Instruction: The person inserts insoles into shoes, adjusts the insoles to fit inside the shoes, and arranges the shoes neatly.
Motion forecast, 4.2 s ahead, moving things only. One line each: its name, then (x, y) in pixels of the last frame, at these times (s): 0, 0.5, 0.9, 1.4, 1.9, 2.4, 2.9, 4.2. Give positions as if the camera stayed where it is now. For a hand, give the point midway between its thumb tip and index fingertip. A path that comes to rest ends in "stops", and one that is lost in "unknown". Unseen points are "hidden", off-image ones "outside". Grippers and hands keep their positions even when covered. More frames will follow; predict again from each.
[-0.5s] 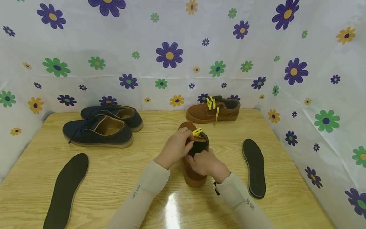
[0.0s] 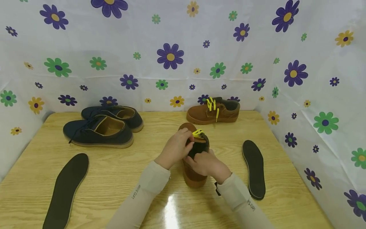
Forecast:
left hand: (187, 141) (187, 140) (185, 137) (181, 134) (179, 132) stops
right hand: (185, 160) (187, 159) (191, 149) (207, 124) (215, 115) (217, 111) (217, 110) (220, 116)

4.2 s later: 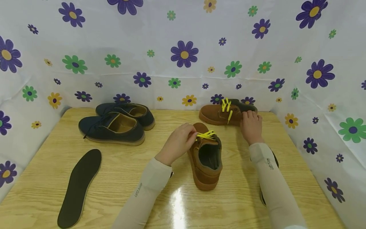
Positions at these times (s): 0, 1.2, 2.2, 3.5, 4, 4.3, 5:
brown shoe with yellow laces: (228, 113) (229, 123) (233, 137) (233, 152) (233, 154) stops
left hand: (190, 134) (192, 135) (192, 135) (193, 135) (195, 137) (197, 138) (199, 139)
right hand: (233, 117) (225, 127) (223, 139) (219, 152) (223, 156) (236, 158) (242, 157)

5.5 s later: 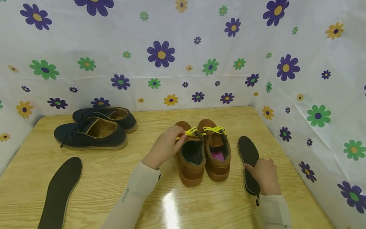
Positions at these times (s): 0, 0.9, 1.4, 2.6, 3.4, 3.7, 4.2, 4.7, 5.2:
black insole: (250, 162) (250, 158) (248, 141) (211, 125) (198, 141) (195, 142) (200, 145) (246, 147) (248, 160)
left hand: (180, 137) (178, 136) (178, 136) (169, 118) (182, 139) (182, 139) (191, 140) (196, 126) (212, 137)
right hand: (241, 164) (240, 163) (238, 150) (211, 132) (197, 140) (190, 139) (196, 141) (233, 139) (237, 148)

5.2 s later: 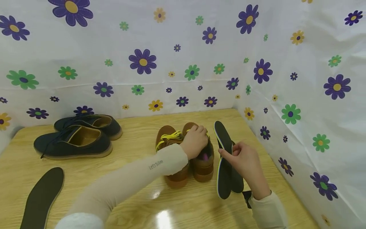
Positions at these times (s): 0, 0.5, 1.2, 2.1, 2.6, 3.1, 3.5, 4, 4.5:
black insole: (225, 158) (227, 163) (217, 167) (205, 158) (201, 158) (198, 153) (201, 152) (200, 151) (200, 149)
left hand: (196, 140) (195, 141) (194, 132) (194, 135) stops
right hand: (217, 148) (220, 152) (210, 157) (198, 145) (191, 143) (188, 152) (191, 167) (194, 158) (193, 150)

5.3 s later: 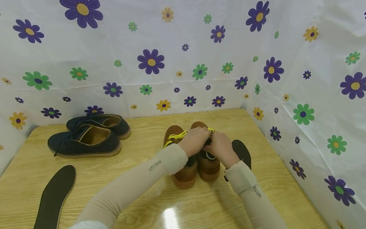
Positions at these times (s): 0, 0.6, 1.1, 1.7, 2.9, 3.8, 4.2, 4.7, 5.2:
left hand: (200, 137) (201, 137) (201, 137) (200, 136) (197, 139) (168, 155) (167, 151) (167, 152) (159, 156)
right hand: (198, 143) (195, 145) (196, 149) (199, 143) (201, 132) (209, 146) (211, 146) (210, 143) (184, 134)

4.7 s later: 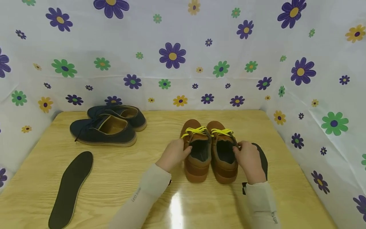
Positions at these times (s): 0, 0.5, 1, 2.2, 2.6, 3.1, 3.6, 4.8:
navy blue shoe: (119, 116) (119, 116) (119, 116) (123, 116) (135, 120) (147, 126) (158, 137) (166, 150)
left hand: (182, 149) (175, 152) (155, 125) (140, 117) (150, 121) (155, 133) (155, 151) (159, 168)
right hand: (226, 144) (204, 133) (200, 135) (202, 136) stops

